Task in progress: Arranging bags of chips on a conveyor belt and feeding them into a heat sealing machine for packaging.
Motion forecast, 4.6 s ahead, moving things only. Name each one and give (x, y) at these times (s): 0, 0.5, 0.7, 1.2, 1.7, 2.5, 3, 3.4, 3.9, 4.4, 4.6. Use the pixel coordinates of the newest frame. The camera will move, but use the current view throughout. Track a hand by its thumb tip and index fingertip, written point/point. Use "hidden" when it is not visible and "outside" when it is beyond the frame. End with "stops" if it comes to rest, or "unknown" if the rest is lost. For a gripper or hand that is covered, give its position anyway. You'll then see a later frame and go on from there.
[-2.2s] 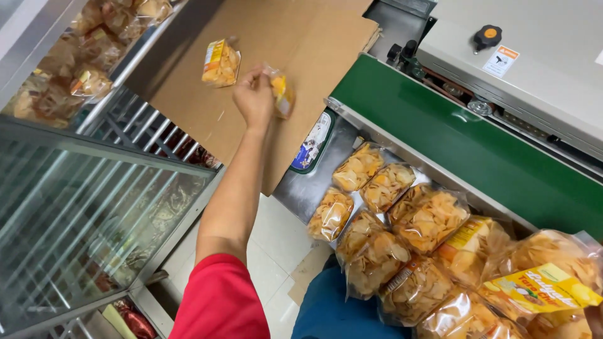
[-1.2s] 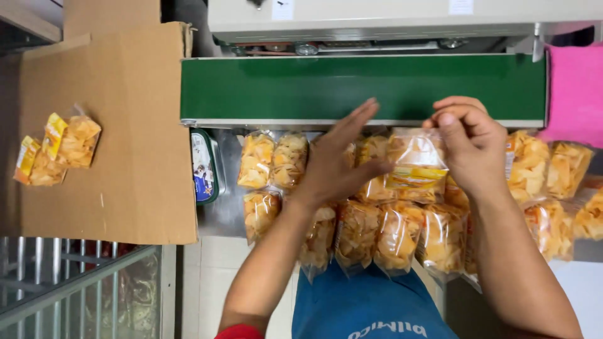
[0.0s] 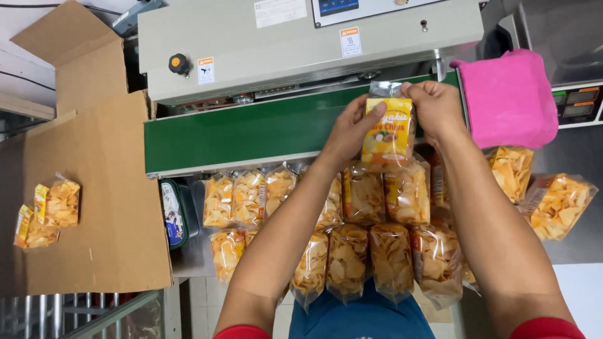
bag of taro chips: (388, 127) (392, 111) (390, 110) (381, 107) (366, 103) (337, 109) (324, 112) (311, 113) (296, 117) (281, 120) (276, 122)
left hand: (389, 108)/(376, 97) (413, 104)/(384, 85) (410, 101)/(381, 83) (397, 91)/(363, 83) (375, 103)/(337, 99) (352, 137)/(308, 115) (353, 138)/(293, 112) (339, 137)/(281, 113) (323, 142)/(265, 119) (304, 146)/(243, 127) (302, 147)/(241, 129)
right hand: (403, 85)/(404, 97) (413, 73)/(412, 86) (411, 72)/(408, 86) (403, 75)/(400, 73) (398, 100)/(395, 93) (497, 187)/(492, 167) (498, 207)/(496, 187) (492, 205)/(491, 186) (490, 207)/(489, 190) (487, 213)/(487, 191) (483, 216)/(484, 194)

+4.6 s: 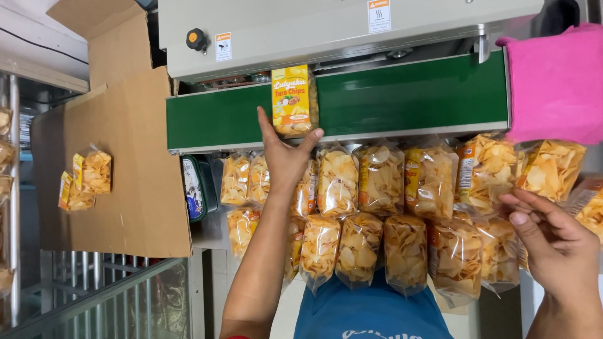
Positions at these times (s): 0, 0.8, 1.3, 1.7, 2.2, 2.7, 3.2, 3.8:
bag of taro chips: (294, 101) (268, 100) (253, 103) (243, 105) (230, 106) (217, 110) (204, 115) (184, 118)
left hand: (319, 129)/(257, 107) (281, 123)/(224, 111) (263, 125)/(205, 113) (252, 123)/(195, 114) (240, 124)/(183, 117) (227, 131)/(173, 124) (225, 140)/(173, 131) (210, 139)/(157, 131)
right hand: (514, 215)/(518, 191) (513, 221)/(516, 196) (510, 220)/(511, 197) (508, 219)/(509, 197) (508, 222)/(509, 198) (511, 222)/(513, 198) (491, 219)/(495, 194) (444, 216)/(446, 192)

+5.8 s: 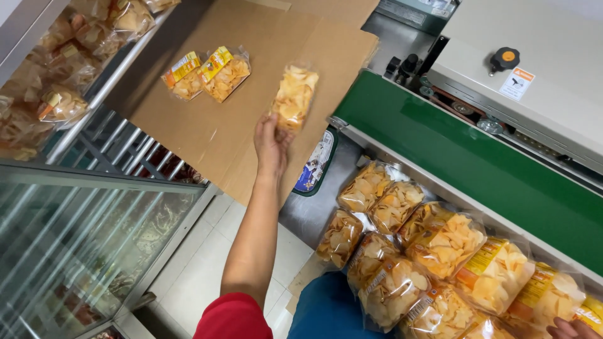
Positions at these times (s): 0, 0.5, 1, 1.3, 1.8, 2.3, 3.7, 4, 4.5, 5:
bag of taro chips: (294, 96) (248, 49) stops
bag of taro chips: (422, 223) (422, 223) (422, 223) (422, 223) (441, 223) (531, 279) outside outside outside outside
left hand: (276, 115)/(275, 111) (326, 134)/(316, 117) (402, 293)/(388, 240) (432, 323)/(403, 256) (473, 260)/(452, 207) (548, 332)/(570, 246) outside outside outside outside/(593, 201)

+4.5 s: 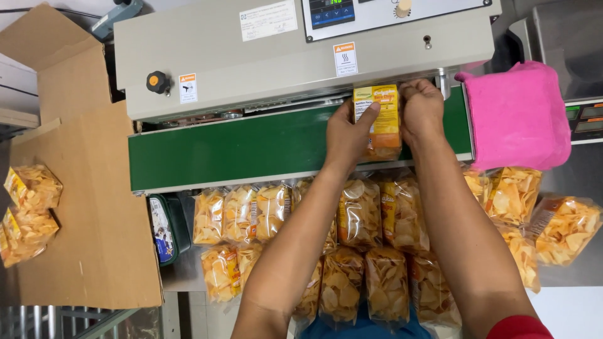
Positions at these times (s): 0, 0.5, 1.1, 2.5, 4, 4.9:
bag of taro chips: (378, 121) (356, 122) (356, 122) (356, 122) (251, 144) (229, 153)
bag of taro chips: (303, 195) (303, 195) (320, 207) (392, 234) (442, 184) (444, 185)
left hand: (381, 102)/(370, 100) (339, 134)/(322, 117) (321, 222)/(287, 185) (369, 235)/(373, 236) (273, 161)/(216, 146) (237, 161)/(177, 148)
right hand: (402, 88)/(399, 85) (417, 116)/(414, 111) (369, 201)/(363, 192) (395, 234)/(394, 224) (490, 151)/(496, 156) (494, 154)/(499, 157)

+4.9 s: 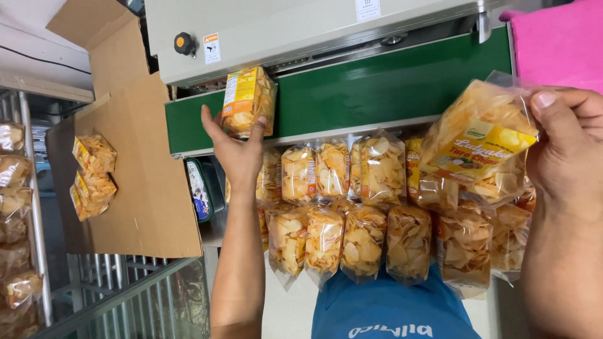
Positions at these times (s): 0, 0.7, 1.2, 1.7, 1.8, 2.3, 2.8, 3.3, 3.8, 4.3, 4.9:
bag of taro chips: (248, 102) (233, 107) (151, 135) stops
bag of taro chips: (479, 137) (472, 130) (427, 95) (406, 79) (406, 76) (392, 74) (344, 96) stops
bag of taro chips: (288, 241) (288, 241) (288, 241) (288, 241) (288, 241) (288, 241) (288, 241) (281, 244) (285, 247) (358, 186) (370, 184)
left hand: (259, 117)/(204, 107) (243, 123)/(189, 115) (365, 122)/(341, 87) (401, 96)/(378, 67) (400, 96)/(376, 66) (399, 100)/(362, 82) (277, 180)/(268, 162) (298, 274)/(262, 229) (280, 276)/(258, 217) (343, 191)/(336, 173) (368, 179)/(365, 178)
right hand: (540, 97)/(547, 100) (530, 91)/(536, 95) (463, 47)/(470, 57) (442, 26)/(451, 38) (445, 24)/(447, 36) (428, 38)/(435, 33) (476, 136)/(472, 125) (430, 181)/(427, 171) (324, 266)/(303, 223) (382, 219)/(381, 144) (380, 186)/(380, 163)

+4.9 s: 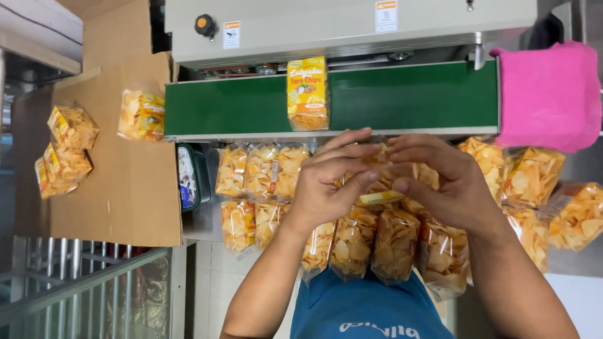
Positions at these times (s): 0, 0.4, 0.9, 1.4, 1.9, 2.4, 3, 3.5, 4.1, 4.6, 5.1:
bag of taro chips: (308, 93) (294, 98) (285, 97) (266, 96) (252, 98) (241, 101) (202, 109) stops
bag of taro chips: (382, 179) (439, 152) (479, 159) (479, 150) (484, 139) (459, 122) (419, 96) (421, 93) (413, 90) (385, 97) (385, 97)
left hand: (382, 173)/(379, 171) (319, 124)/(269, 103) (310, 119)/(254, 99) (285, 114)/(227, 94) (272, 112)/(212, 92) (262, 114)/(203, 97) (399, 120)/(377, 85) (413, 120)/(402, 90) (412, 123)/(392, 99) (293, 206)/(285, 184) (339, 273)/(302, 225)
right hand: (392, 182)/(394, 160) (477, 133)/(480, 140) (539, 130)/(540, 134) (540, 122)/(538, 123) (543, 108)/(540, 115) (502, 78)/(502, 92) (449, 61)/(463, 72) (457, 58)/(454, 61) (445, 67)/(448, 64) (470, 161)/(466, 154) (412, 206)/(408, 191)

